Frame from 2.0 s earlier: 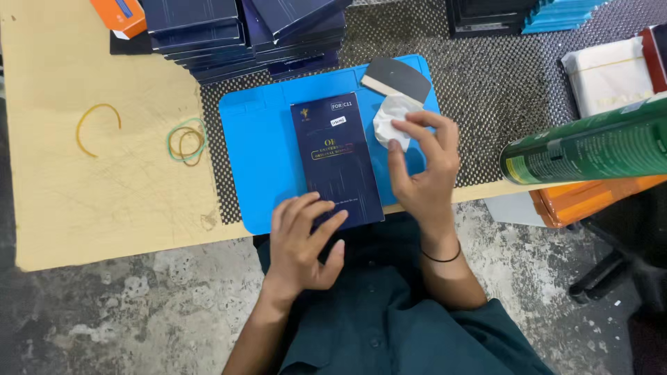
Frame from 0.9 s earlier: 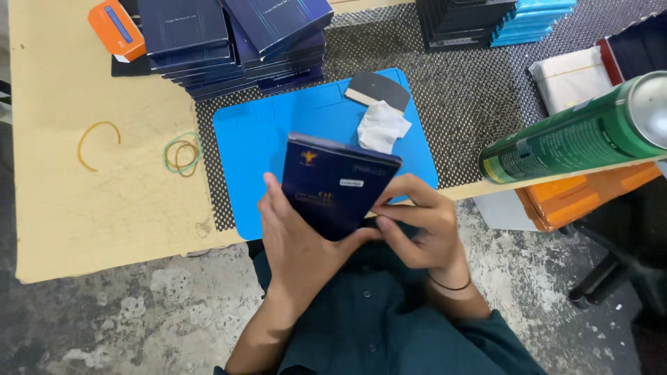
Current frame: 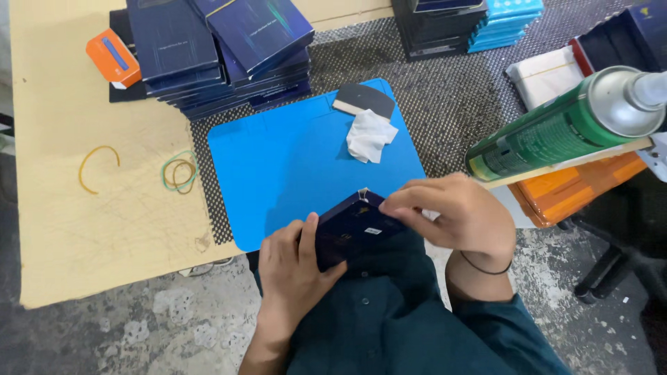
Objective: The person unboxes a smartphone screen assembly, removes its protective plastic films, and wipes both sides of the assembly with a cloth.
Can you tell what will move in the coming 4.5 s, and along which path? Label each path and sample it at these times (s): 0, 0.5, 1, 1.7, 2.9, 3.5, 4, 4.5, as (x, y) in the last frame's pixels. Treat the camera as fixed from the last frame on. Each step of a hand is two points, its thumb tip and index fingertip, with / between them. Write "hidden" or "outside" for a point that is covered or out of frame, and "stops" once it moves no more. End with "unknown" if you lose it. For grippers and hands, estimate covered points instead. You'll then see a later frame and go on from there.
dark blue screen box: (354, 229) (349, 236) (347, 241) (346, 244) (323, 240) (215, 232) (171, 177) (179, 191)
bubble wrap sleeve: hidden hidden hidden hidden (363, 203) (466, 216) (335, 194) (323, 208)
black smartphone screen assembly: hidden hidden hidden hidden (365, 202) (477, 209) (344, 196) (336, 207)
left hand: (345, 251)/(312, 218) (336, 259)/(311, 224) (333, 265)/(307, 226) (324, 260)/(316, 228) (314, 266)/(281, 231) (255, 260)/(165, 248) (221, 185)/(153, 180) (354, 230)/(307, 173)
right hand: (396, 212)/(386, 210) (393, 222)/(387, 222) (393, 213)/(382, 222) (387, 229)/(376, 224) (378, 210)/(380, 199) (537, 212)/(581, 184) (381, 163)/(398, 136) (392, 182)/(369, 170)

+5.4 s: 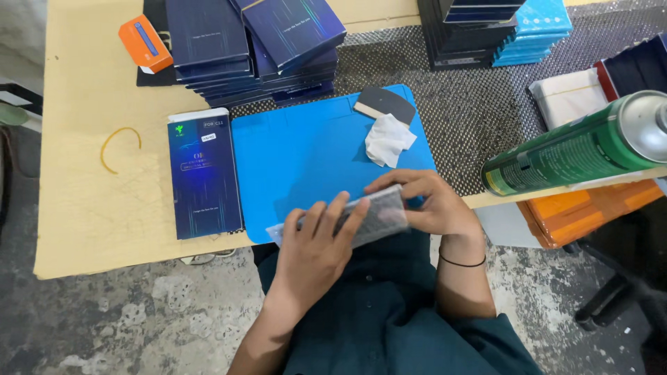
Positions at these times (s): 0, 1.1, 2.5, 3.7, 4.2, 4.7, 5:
bubble wrap sleeve: (339, 221) (210, 173) stops
black smartphone screen assembly: (352, 219) (378, 191) (350, 210) (335, 166) (349, 170) (353, 174) (338, 183)
clear protective film with red tab: hidden (378, 191) (350, 210) (335, 166) (349, 170) (353, 174) (338, 183)
left hand: (346, 230)/(368, 201) (311, 187)/(276, 151) (354, 255)/(344, 215) (347, 220)/(335, 195) (352, 226)/(341, 206) (351, 228)/(343, 208) (349, 227)/(341, 200)
right hand: (379, 211)/(382, 215) (411, 155)/(421, 138) (387, 273)/(387, 239) (366, 185)/(359, 175) (374, 184)/(368, 173) (375, 187)/(370, 179) (371, 211)/(368, 196)

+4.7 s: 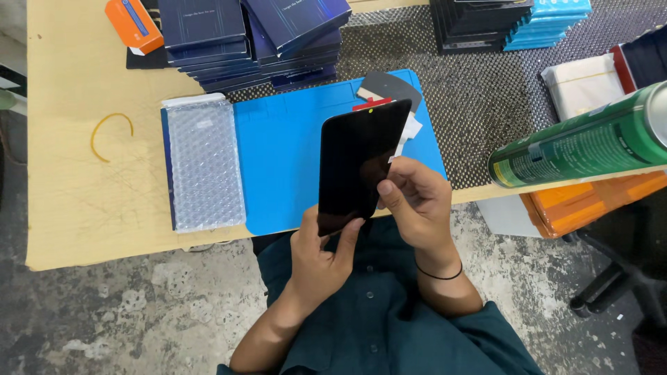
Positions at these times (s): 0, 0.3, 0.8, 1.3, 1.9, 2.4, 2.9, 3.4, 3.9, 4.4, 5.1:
black smartphone screen assembly: (357, 167) (341, 177) (344, 180) (354, 153) (334, 141) (320, 135) (314, 137) (324, 141) (324, 142) (331, 148) (316, 138)
clear protective film with red tab: (357, 167) (341, 177) (345, 180) (353, 152) (336, 168) (387, 216) (389, 190) (390, 190) (390, 189) (386, 195) (361, 221)
left hand: (354, 224)/(346, 203) (353, 223)/(344, 195) (355, 227)/(346, 199) (349, 199)/(344, 183) (345, 196)/(322, 171) (339, 195)/(313, 167) (344, 203)/(312, 170) (342, 209)/(312, 173) (348, 210)/(317, 171) (340, 211)/(314, 180) (341, 208)/(316, 174)
right hand: (381, 182)/(375, 173) (376, 206)/(373, 191) (379, 209)/(377, 196) (392, 122)/(406, 80) (353, 202)/(350, 199) (447, 211)/(450, 209) (443, 170)/(444, 172) (440, 166)/(440, 167) (440, 166)/(439, 166) (438, 167)/(437, 166) (407, 233)/(417, 206)

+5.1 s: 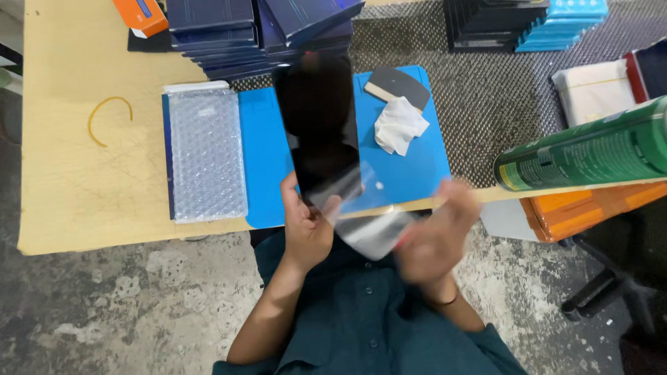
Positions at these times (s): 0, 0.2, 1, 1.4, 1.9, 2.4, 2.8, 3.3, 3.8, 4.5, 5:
black smartphone screen assembly: (321, 130) (322, 128) (329, 133) (346, 139) (340, 144) (341, 152) stops
clear protective film with red tab: (363, 217) (306, 249) (350, 213) (349, 138) (345, 141) (340, 147) (341, 153) stops
black squeegee card with pale edge: (398, 87) (398, 87) (398, 87) (398, 87) (398, 87) (398, 87) (398, 87) (394, 88) (403, 139) (367, 198) (369, 198)
left hand: (344, 203)/(319, 168) (324, 199)/(309, 164) (337, 196)/(320, 174) (350, 199)/(331, 168) (350, 201)/(327, 170) (344, 201)/(306, 159) (348, 195)/(316, 151) (332, 114)/(323, 102) (329, 105)/(325, 103) (329, 102)/(324, 105) (338, 99)/(337, 83)
right hand: (411, 232)/(422, 204) (301, 323)/(290, 310) (369, 230)/(370, 240) (370, 72)/(371, 82) (356, 80)/(360, 83) (344, 89)/(347, 89) (376, 62)/(379, 62) (390, 94)/(406, 72) (405, 119)/(383, 131) (388, 195)/(367, 199) (387, 195)/(369, 198)

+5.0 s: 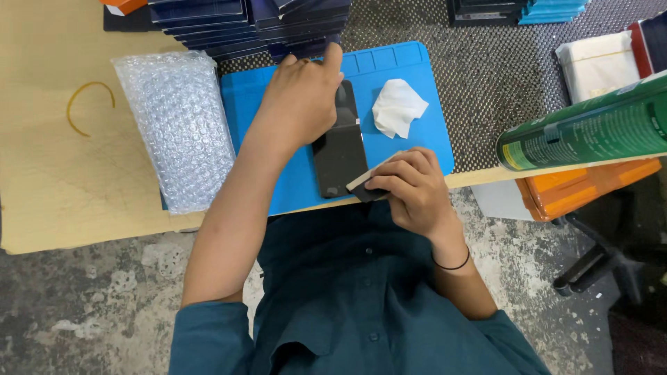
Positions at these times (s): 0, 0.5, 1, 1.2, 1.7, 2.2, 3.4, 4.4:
black squeegee card with pale edge: (373, 182) (369, 183) (372, 182) (373, 182) (372, 180) (355, 177) (331, 180) (333, 188)
left hand: (335, 78)/(333, 61) (336, 69)/(336, 51) (335, 66)/(333, 58) (330, 69)/(332, 58) (333, 74)/(332, 57) (324, 74)/(331, 47) (325, 77)/(332, 34) (328, 74)/(335, 54)
right hand: (389, 179)/(370, 182) (388, 178)/(369, 185) (390, 173)/(368, 184) (394, 171)/(367, 183) (390, 171)/(363, 182) (372, 163)/(345, 177) (353, 174)/(326, 179) (349, 183)/(331, 187)

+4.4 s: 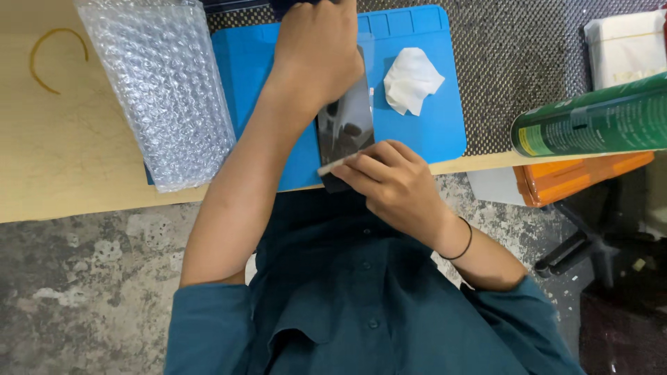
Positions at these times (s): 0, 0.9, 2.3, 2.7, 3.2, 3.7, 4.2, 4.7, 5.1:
black squeegee card with pale edge: (347, 170) (355, 176) (376, 168) (367, 176) (359, 179) (347, 174) (341, 159) (343, 149) (349, 159)
left hand: (337, 37)/(347, 13) (349, 30)/outside (349, 24)/outside (346, 27)/(342, 4) (350, 23)/outside (348, 23)/(343, 13) (346, 26)/(339, 20) (347, 26)/(334, 31) (350, 26)/(335, 27)
right hand: (358, 163)/(338, 167) (371, 172)/(346, 172) (404, 160)/(368, 161) (391, 162)/(361, 172) (377, 167)/(353, 176) (361, 166)/(340, 171) (370, 160)/(336, 156) (378, 149)/(340, 144) (392, 163)/(349, 154)

